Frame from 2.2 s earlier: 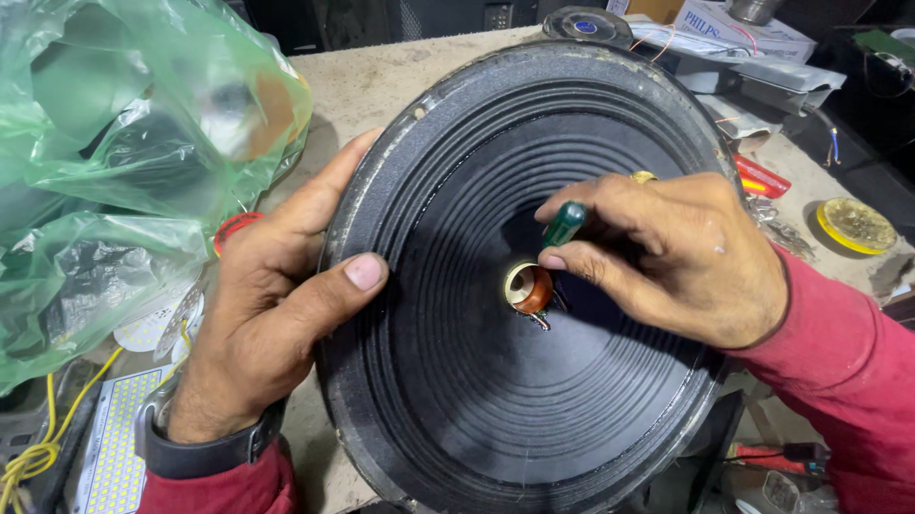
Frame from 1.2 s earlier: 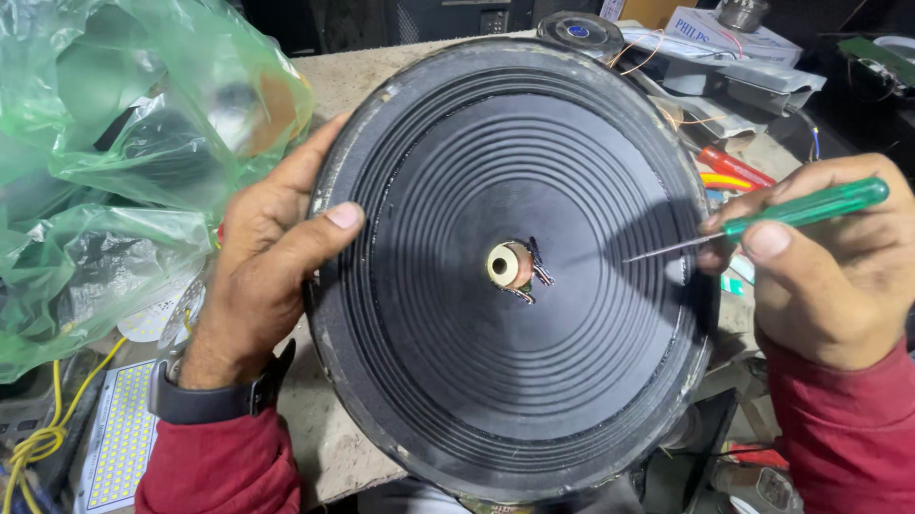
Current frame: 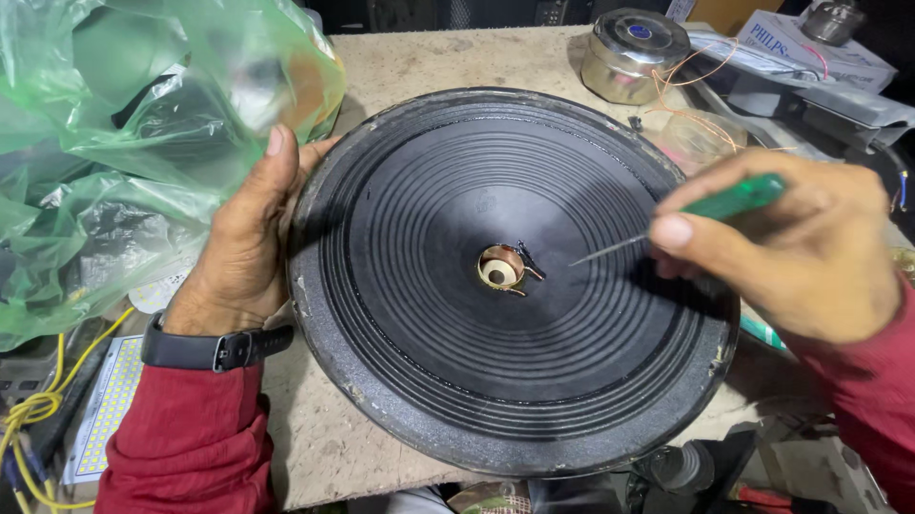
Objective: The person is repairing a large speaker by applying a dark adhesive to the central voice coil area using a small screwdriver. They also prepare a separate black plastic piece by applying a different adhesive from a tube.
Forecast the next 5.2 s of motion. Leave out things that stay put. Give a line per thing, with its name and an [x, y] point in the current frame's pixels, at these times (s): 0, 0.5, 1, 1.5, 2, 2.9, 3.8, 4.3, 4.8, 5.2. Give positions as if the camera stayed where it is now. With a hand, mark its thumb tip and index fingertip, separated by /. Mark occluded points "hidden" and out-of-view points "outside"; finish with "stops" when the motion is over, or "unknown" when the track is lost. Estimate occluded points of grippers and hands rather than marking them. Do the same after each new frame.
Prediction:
large black speaker: [510, 277] [508, 284] [511, 281] [510, 282] [511, 281] [511, 281] [510, 282] [485, 272] [482, 335] [482, 335]
small green-handled screwdriver: [683, 217] [586, 233] [578, 240] [580, 240] [583, 244] [584, 243] [583, 246] [671, 172] outside hidden
left hand: [307, 143]/[368, 148] [352, 183]/[364, 152] [357, 189]/[364, 150] [355, 190]/[362, 150] [357, 192]/[360, 149] [357, 194]/[360, 148] [346, 178]/[360, 150] [327, 153]/[331, 130] outside/[304, 378] [571, 499]/[512, 386]
right hand: [677, 235]/[680, 217] [573, 255]/[571, 239] [571, 265]/[566, 244] [576, 266]/[572, 247] [581, 268]/[574, 251] [575, 269]/[569, 251] [576, 271]/[573, 256] [666, 192]/[673, 179] [888, 347]/[887, 328] [696, 379]/[701, 361]

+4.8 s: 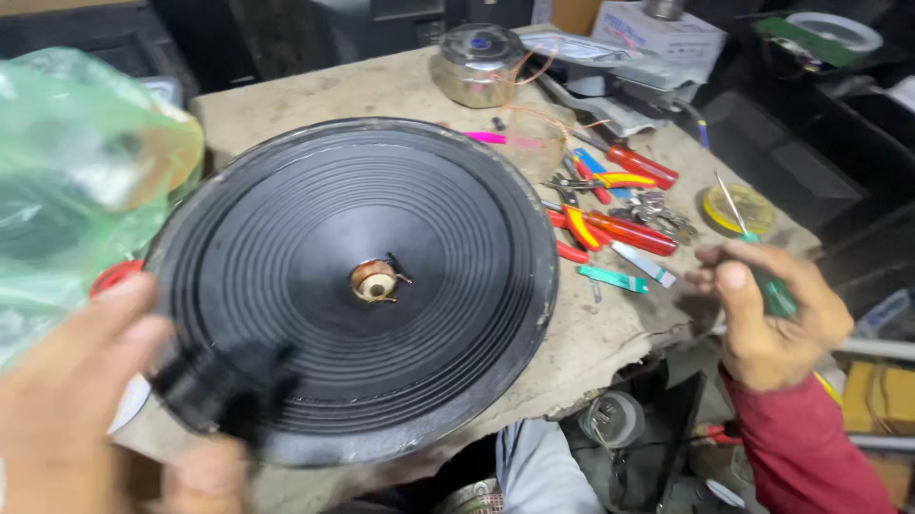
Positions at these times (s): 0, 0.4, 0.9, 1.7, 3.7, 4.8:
small green-handled screwdriver: [755, 250] hidden hidden hidden [612, 457] [597, 373]
black plastic sheet: hidden hidden hidden hidden outside [485, 420]
left hand: [253, 463]/[165, 341] [452, 426]/[378, 326] [345, 297]/[254, 227] outside outside [464, 448]/[415, 357]
right hand: [734, 265]/[734, 250] [601, 325]/[604, 309] [554, 383]/[550, 360] outside [583, 450]/[575, 433] [589, 396]/[575, 370]

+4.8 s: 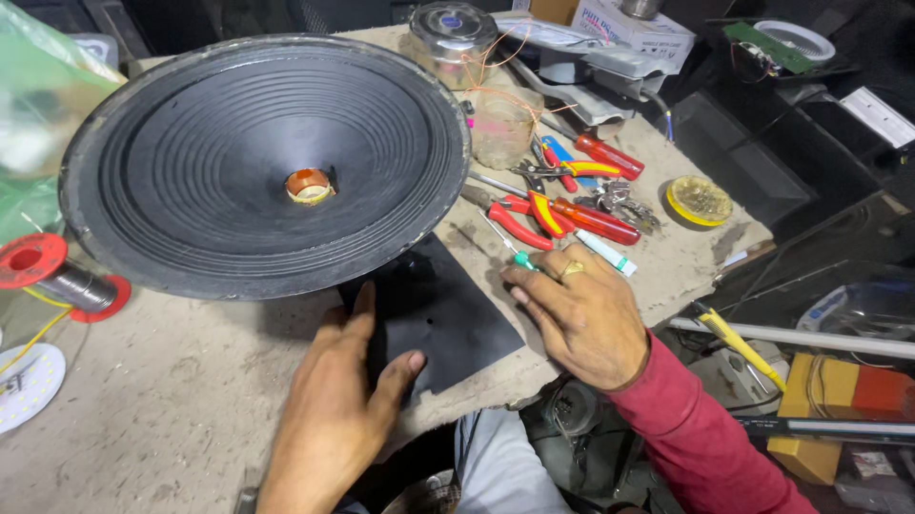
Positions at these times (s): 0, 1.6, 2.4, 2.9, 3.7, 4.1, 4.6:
small green-handled screwdriver: [520, 258] [498, 293] stops
green adhesive tube: hidden [523, 313] [479, 353] [485, 347] [498, 341] [523, 316] [524, 302]
small green tube cap: hidden hidden hidden hidden hidden [414, 375] [456, 397]
left hand: [417, 356]/[367, 284] [429, 412]/[415, 380] [433, 398]/[399, 397] [423, 392]/[408, 389] [431, 375]/[416, 392] [409, 380]/[400, 375] [457, 402]/[437, 379]
right hand: [523, 296]/[508, 272] [530, 306]/[531, 290] [513, 328]/[499, 324] [513, 328]/[495, 320] [523, 326]/[509, 318] [538, 314]/[526, 307] [534, 299]/[524, 303]

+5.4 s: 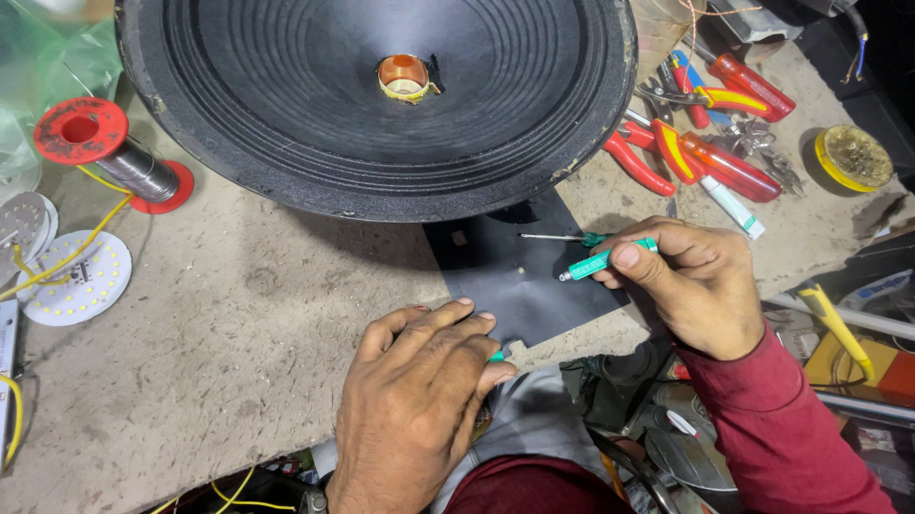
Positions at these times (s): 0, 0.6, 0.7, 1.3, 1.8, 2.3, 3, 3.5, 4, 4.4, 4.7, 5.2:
green adhesive tube: [609, 260] [602, 258] [601, 260] [639, 265] [568, 317] [572, 314] [580, 328] [565, 295] [625, 178] stops
small green tube cap: [496, 357] [493, 353] [491, 353] [489, 323] [504, 316] [507, 306] [513, 319] [549, 242] [588, 158] stops
white adhesive tube: [733, 207] [733, 207] [733, 207] [733, 207] [733, 207] [733, 207] [733, 207] [733, 207] [748, 207] [778, 239] [605, 371] [604, 359]
small white tube cap: [708, 183] [708, 183] [708, 183] [708, 183] [708, 183] [708, 183] [708, 183] [708, 183] [715, 179] [737, 217] [678, 266] [549, 375]
left hand: [514, 371]/[487, 344] [510, 371]/[486, 344] [509, 371]/[488, 345] [497, 359]/[493, 328] [510, 357]/[515, 329] [528, 377]/[515, 326] [534, 356]/[515, 329] [535, 342]/[536, 308] [494, 335]/[479, 299] [546, 375]/[530, 340] [582, 407]/[572, 365] [582, 396]/[529, 387]
right hand: [620, 252]/[603, 255] [613, 253]/[600, 252] [610, 257]/[600, 252] [669, 277]/[644, 259] [583, 331]/[574, 307] [593, 337]/[571, 315] [595, 347]/[575, 323] [598, 295]/[581, 276] [749, 221]/[775, 213] [814, 262]/[798, 254] [632, 373]/[622, 354] [614, 363]/[599, 338]

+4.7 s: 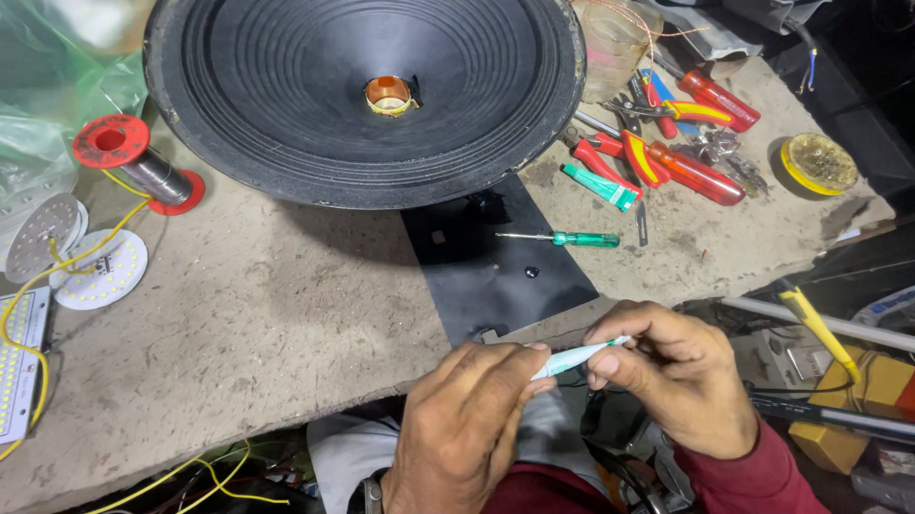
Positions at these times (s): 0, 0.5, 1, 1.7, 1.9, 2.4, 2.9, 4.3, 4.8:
white adhesive tube: [579, 357] [578, 346] [579, 353] [581, 294] [593, 262] [579, 256] [573, 259] [543, 279] [606, 276]
small white tube cap: [645, 264] [528, 360] [525, 338] [521, 305] hidden hidden hidden [495, 308] [481, 303]
left hand: [554, 382]/[542, 343] [554, 373]/[509, 369] [533, 351]/[507, 377] [515, 309]/[510, 309] [487, 295]/[479, 311] [488, 305]/[477, 316] [495, 310]/[481, 320] [498, 315]/[484, 306] [475, 315]/[474, 294]
right hand: [605, 361]/[596, 344] [589, 352]/[576, 330] [583, 359]/[573, 336] [598, 294]/[583, 281] [605, 263]/[590, 255] [595, 250]/[579, 252] [588, 252]/[576, 256] [548, 283]/[558, 269] [614, 269]/[596, 260]

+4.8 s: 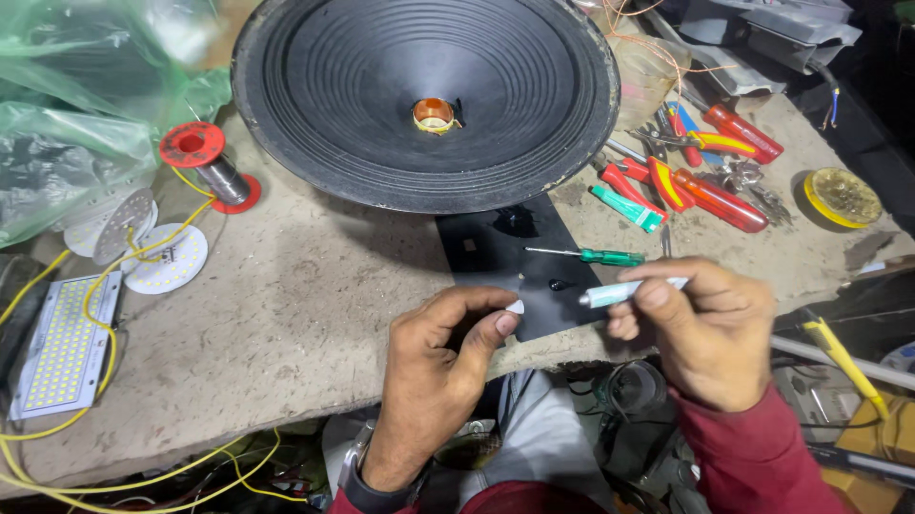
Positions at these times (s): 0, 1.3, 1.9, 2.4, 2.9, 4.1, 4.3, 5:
white adhesive tube: [633, 291] [581, 308] [597, 333] [693, 286] hidden hidden hidden hidden
small white tube cap: [515, 307] [528, 331] [611, 298] [663, 277] hidden hidden hidden hidden
left hand: [511, 317]/[510, 298] [526, 335]/[524, 330] [562, 394]/[556, 376] [559, 422]/[544, 385] [360, 506]/[337, 501] [406, 446]/[405, 438] [407, 440]/[411, 437] [399, 419]/[411, 409]
right hand: [643, 284]/[625, 275] [585, 296]/[578, 278] [606, 308]/[599, 305] [707, 298]/[707, 279] [566, 434]/[566, 419] [496, 373]/[504, 348] [469, 422]/[467, 397] [416, 376]/[425, 366]

